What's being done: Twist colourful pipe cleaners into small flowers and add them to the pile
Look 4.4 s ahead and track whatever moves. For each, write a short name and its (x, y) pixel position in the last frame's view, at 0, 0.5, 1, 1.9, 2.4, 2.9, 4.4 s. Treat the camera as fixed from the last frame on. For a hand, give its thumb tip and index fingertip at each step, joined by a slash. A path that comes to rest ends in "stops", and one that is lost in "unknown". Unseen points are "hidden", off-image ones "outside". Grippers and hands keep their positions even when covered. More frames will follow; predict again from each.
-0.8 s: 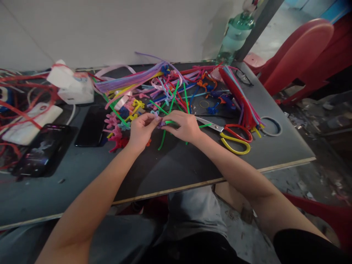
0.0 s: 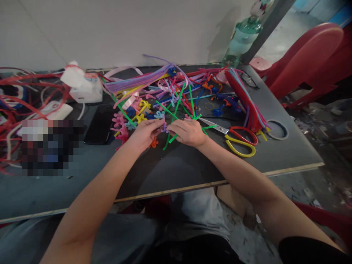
purple pipe cleaner flower: (164, 128) (166, 122) (165, 121) (166, 127) (166, 127) (165, 127) (169, 123)
left hand: (167, 120)/(163, 123) (171, 124)/(170, 123) (166, 120)/(164, 120) (170, 125)/(154, 122) (73, 113)/(78, 106) unknown
right hand: (171, 128)/(165, 128) (170, 125)/(166, 124) (174, 118)/(172, 121) (169, 122)/(166, 125) (170, 123)/(168, 125) (170, 123)/(168, 125) (173, 118)/(170, 120)

